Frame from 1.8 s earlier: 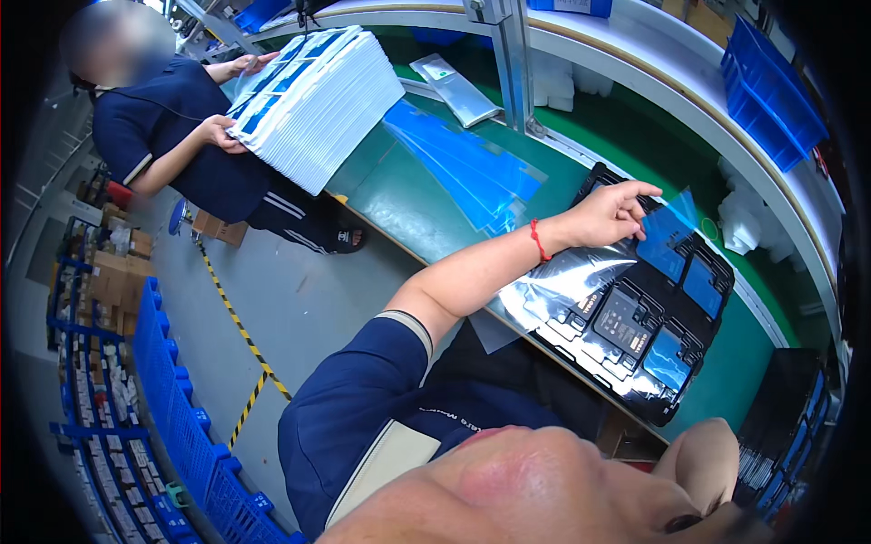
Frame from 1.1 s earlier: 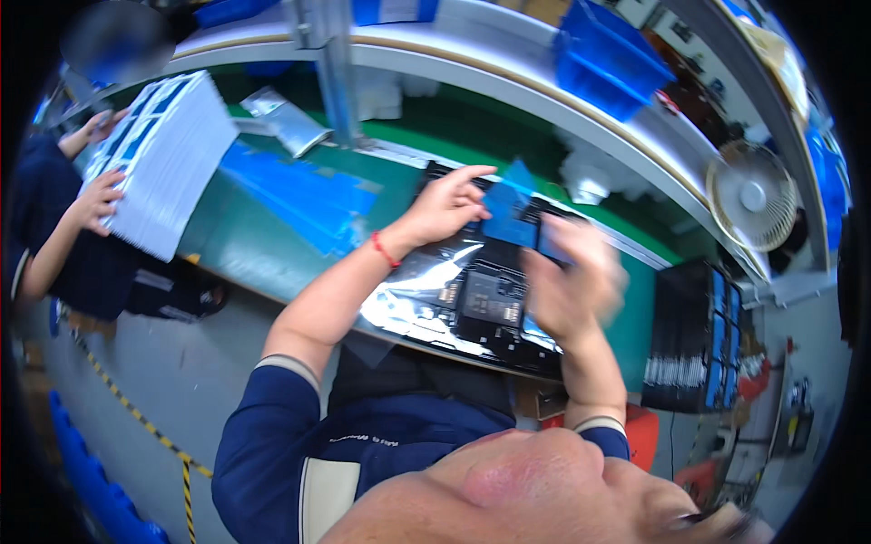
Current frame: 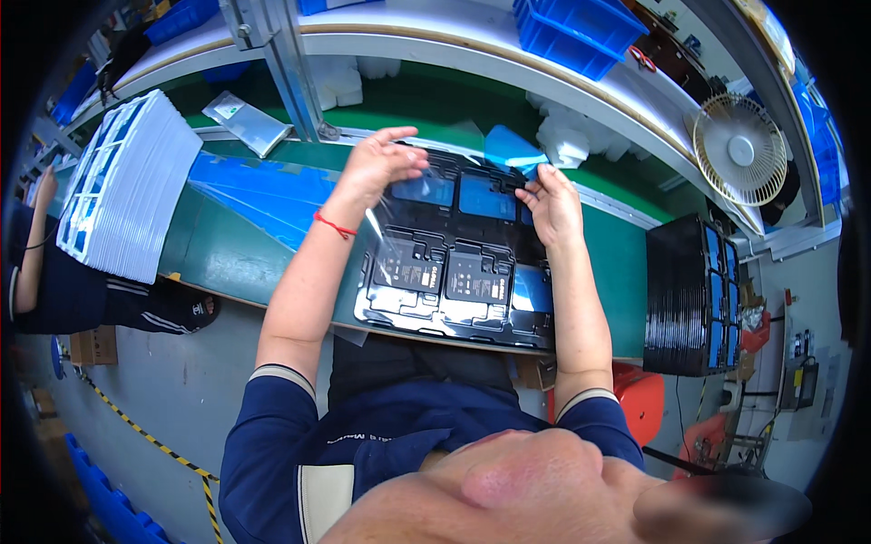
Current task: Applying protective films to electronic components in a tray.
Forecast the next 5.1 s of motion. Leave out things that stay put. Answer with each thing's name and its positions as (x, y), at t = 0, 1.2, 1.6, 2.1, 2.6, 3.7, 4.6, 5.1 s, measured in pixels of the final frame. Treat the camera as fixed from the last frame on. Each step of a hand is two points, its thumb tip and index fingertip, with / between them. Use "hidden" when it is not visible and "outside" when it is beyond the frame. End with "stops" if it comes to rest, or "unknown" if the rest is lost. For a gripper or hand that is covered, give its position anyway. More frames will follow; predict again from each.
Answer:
clear film backing strip: (385, 224) (389, 218) (390, 211) (388, 211) (389, 209) (413, 215) (623, 383) hidden
blue protective film: (513, 150) (496, 190) (487, 281) (482, 282) (481, 282) (469, 278) stops
left hand: (415, 155)/(414, 131) (432, 167)/(444, 159) (420, 153)/(430, 152) (409, 164)/(431, 155) (419, 155)/(429, 153) (443, 168)/(450, 164) (304, 161)/(271, 143) (324, 201)/(295, 184)
right hand: (542, 164)/(538, 169) (524, 200)/(530, 202) (512, 283)/(522, 288) (506, 284)/(516, 288) (504, 285)/(511, 290) (456, 271)/(496, 220) (613, 400)/(615, 393) (571, 363)/(564, 361)

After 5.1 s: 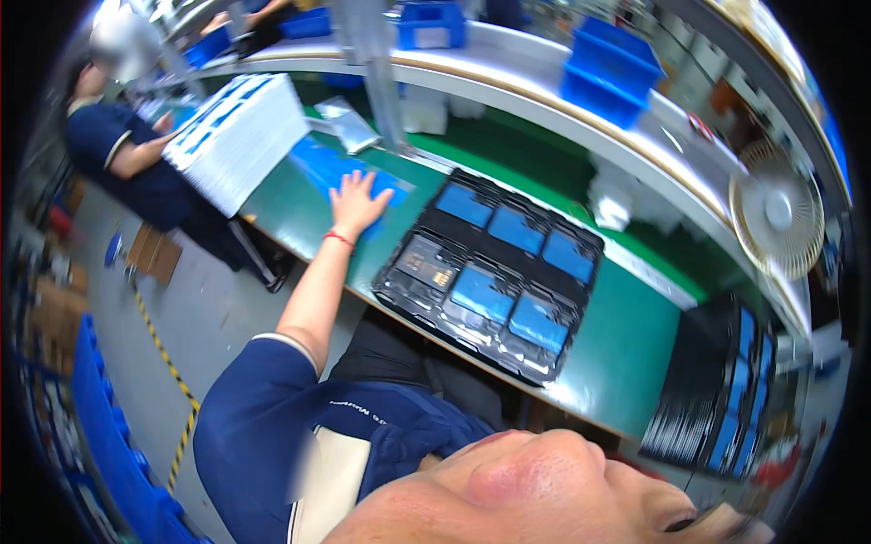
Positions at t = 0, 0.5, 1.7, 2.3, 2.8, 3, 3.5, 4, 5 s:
clear strip with blue films: (347, 174) (347, 174) (363, 168) (433, 170) (471, 186) (472, 179) (479, 178) (437, 142) (465, 189)
blue protective film: hidden hidden hidden (506, 206) (507, 214) (527, 196) (485, 217) (571, 206) (512, 219)
left hand: (390, 195)/(370, 172) (387, 176)/(373, 162) (392, 118)/(392, 112) (501, 199)/(492, 195) (505, 208)/(491, 202) (496, 186)/(485, 170) (496, 197)/(513, 181) (457, 156)/(467, 147) (494, 204)/(488, 204)
right hand: (560, 436)/(554, 431) (547, 449)/(544, 440) (515, 419)/(513, 391) (513, 210)/(514, 199) (532, 215)/(535, 210) (557, 209)/(558, 202) (497, 242)/(492, 231) (569, 216)/(584, 202) (532, 219)/(535, 216)

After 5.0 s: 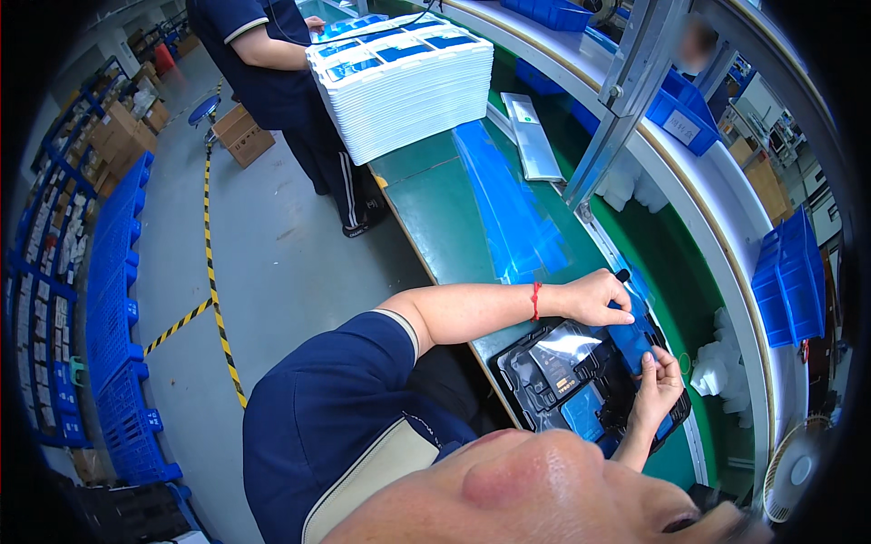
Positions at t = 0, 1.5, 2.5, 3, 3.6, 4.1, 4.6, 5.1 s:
black tray of components: (595, 373) (595, 373) (595, 373) (595, 373) (598, 388) (610, 394) (632, 413) outside
blue protective film: (582, 412) hidden hidden hidden (581, 417) (595, 416) (619, 435) outside
clear strip with blue films: (612, 299) (611, 241) (610, 244) (608, 240) (610, 232) (611, 229) (608, 218) (604, 215)
blue protective film: (633, 343) (559, 364) (553, 365) (554, 360) (543, 365) (554, 357) (584, 365) (705, 496)
left hand: (627, 323)/(620, 318) (614, 245)/(623, 242) (611, 248)/(621, 247) (612, 252)/(625, 249) (613, 291)/(620, 271) (611, 286)/(618, 260) (610, 252)/(609, 240) (605, 246)/(604, 239)
right hand: (649, 352)/(652, 349) (576, 383)/(577, 393) (569, 388)/(570, 395) (565, 388)/(576, 386) (640, 451)/(639, 460) (667, 454)/(668, 441) (680, 488)/(687, 471) outside

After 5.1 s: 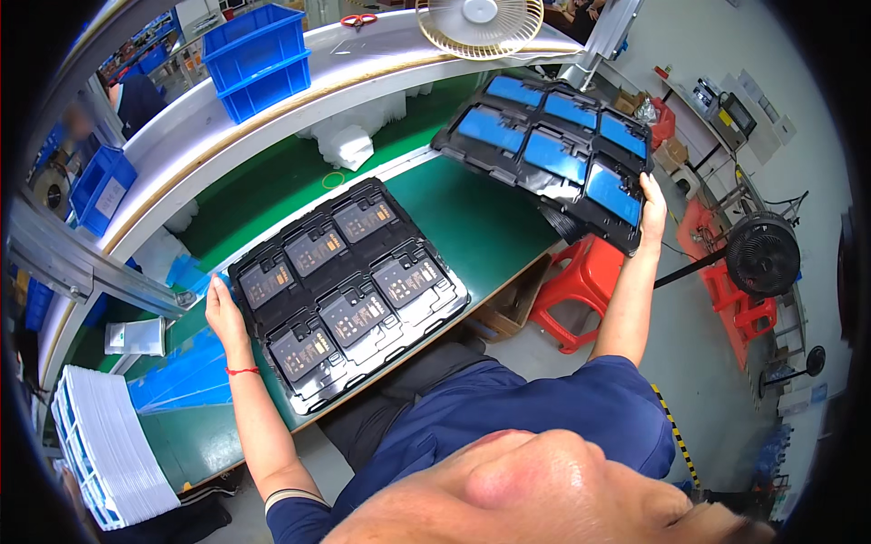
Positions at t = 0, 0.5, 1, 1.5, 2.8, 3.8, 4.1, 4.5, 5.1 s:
black tray of components: (555, 143) (584, 131) (575, 133) (579, 131) hidden hidden hidden (516, 129) (516, 129)
blue protective film: (555, 155) (579, 130) (571, 132) (574, 132) hidden hidden hidden hidden hidden
clear strip with blue films: (191, 276) (190, 277) (188, 278) (190, 276) (264, 247) (280, 263) (281, 256) (294, 273) (303, 306)
blue protective film: (491, 129) (541, 99) (535, 100) (538, 101) hidden hidden hidden hidden hidden
blue protective film: hidden hidden hidden hidden (293, 228) (336, 151) (304, 247) (312, 245) (372, 214)
left hand: (215, 279)/(215, 273) (215, 281)/(214, 275) (215, 282)/(213, 276) (215, 281)/(213, 275) (297, 245)/(256, 207) (283, 244)/(291, 263) (311, 257)/(295, 245) (295, 252)/(293, 259) (278, 261)/(272, 241)
right hand: (643, 175)/(633, 163) (645, 158)/(641, 160) (630, 169)/(634, 175) (608, 174)/(622, 160) (305, 232)/(293, 213) (333, 156)/(328, 127) (323, 245)/(285, 201) (319, 223)/(323, 216) (387, 201)/(397, 198)

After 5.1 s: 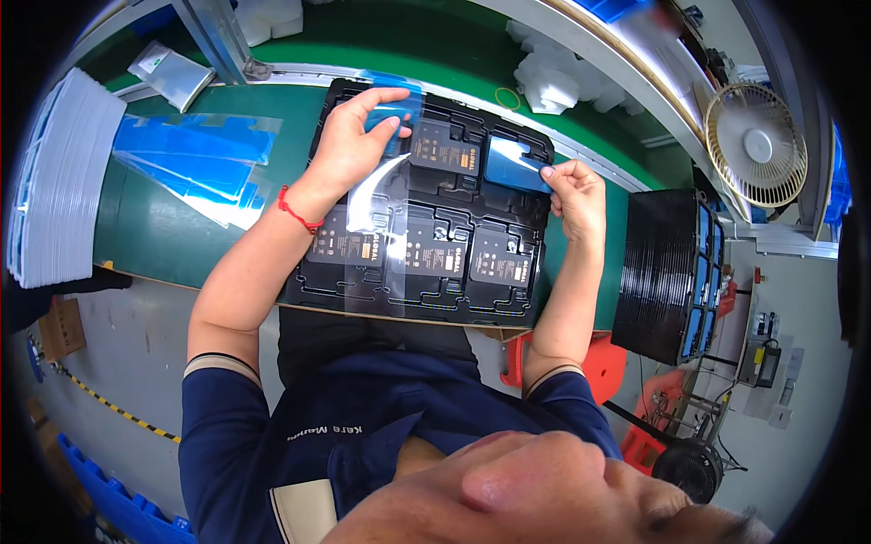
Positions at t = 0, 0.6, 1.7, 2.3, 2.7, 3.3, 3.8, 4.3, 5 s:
clear strip with blue films: (381, 184) (381, 185) hidden (380, 184) (382, 186) (381, 187) (380, 186) (392, 189) (416, 119)
blue protective film: hidden hidden hidden hidden hidden hidden hidden (426, 119) (537, 98)
right hand: (542, 170)/(551, 177) (539, 170)/(548, 177) (535, 177)/(541, 181) (566, 169)/(568, 172) (541, 167)/(547, 174) (536, 169)/(543, 174) (533, 172)/(544, 174) (458, 138)/(477, 101) (562, 100)/(560, 91)

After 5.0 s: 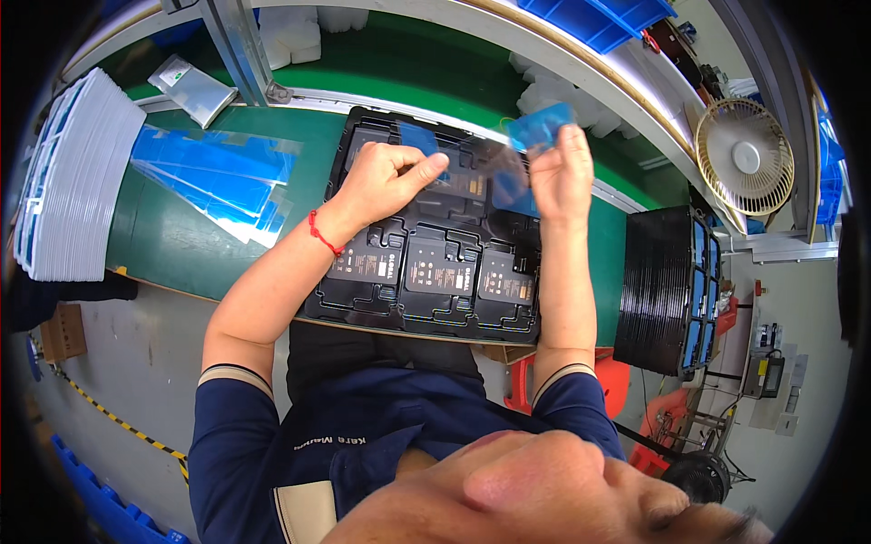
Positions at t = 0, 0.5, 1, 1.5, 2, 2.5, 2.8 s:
clear strip with blue films: (429, 147) (432, 214) (420, 223) (363, 196) stops
blue protective film: (539, 128) (469, 167) (464, 160) (462, 170) (458, 172) (457, 174) (451, 171)
left hand: (444, 163)/(411, 184) (445, 168)/(437, 163) (436, 160)/(428, 165) (383, 98)/(386, 125) (391, 104)/(392, 131) stops
right hand: (562, 129)/(560, 120) (471, 173)/(490, 116) (490, 157)/(492, 156) (485, 166)/(491, 171) (482, 170)/(488, 173) (480, 174)/(484, 175) (476, 179)/(486, 174)

